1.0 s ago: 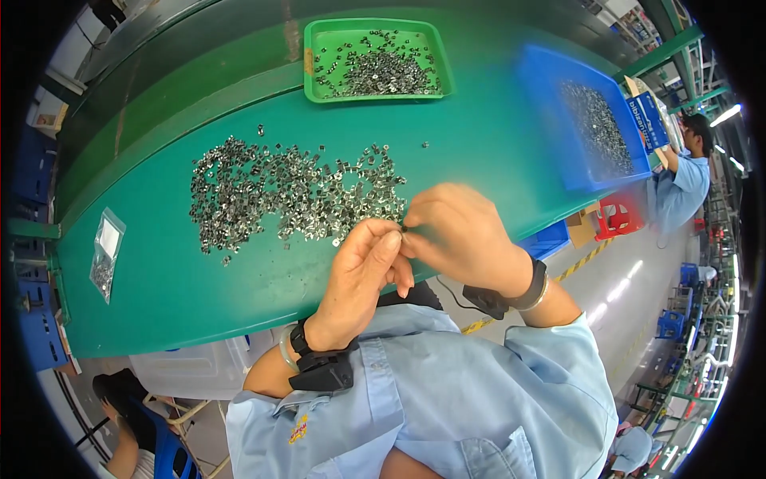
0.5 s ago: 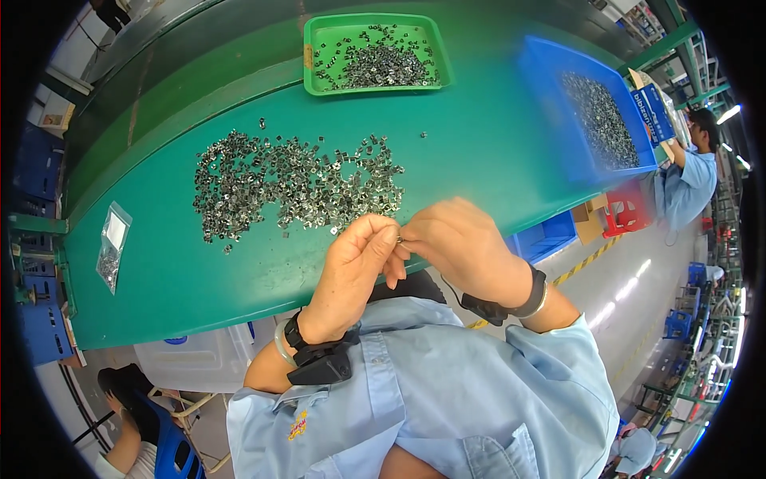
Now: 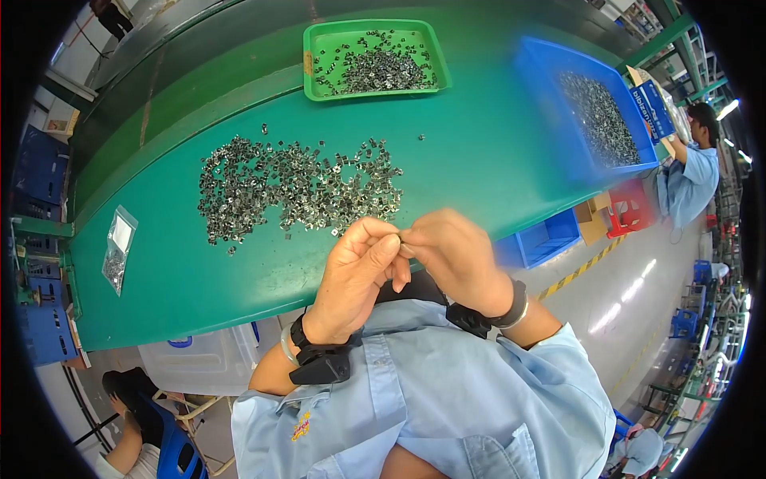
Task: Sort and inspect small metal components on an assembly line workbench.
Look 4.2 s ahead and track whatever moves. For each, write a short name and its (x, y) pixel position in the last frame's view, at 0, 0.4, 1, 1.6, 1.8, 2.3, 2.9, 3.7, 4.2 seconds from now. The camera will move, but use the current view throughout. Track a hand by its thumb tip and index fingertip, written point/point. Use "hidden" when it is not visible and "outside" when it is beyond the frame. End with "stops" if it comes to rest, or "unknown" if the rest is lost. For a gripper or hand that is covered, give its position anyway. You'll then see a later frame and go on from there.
small dark metal component: (401, 237) (409, 247) (412, 250) (413, 248) (413, 245) hidden hidden hidden hidden
small dark metal component: (420, 137) (420, 137) (420, 137) (420, 137) (420, 137) (420, 137) (421, 137) (409, 187) (397, 232)
right hand: (412, 247)/(409, 235) (415, 257)/(419, 245) (419, 257)/(423, 249) (420, 253)/(423, 247) (419, 249)/(422, 243) (423, 64)/(422, 61) (428, 149)/(430, 138) (419, 236)/(392, 217) (409, 239)/(411, 228)

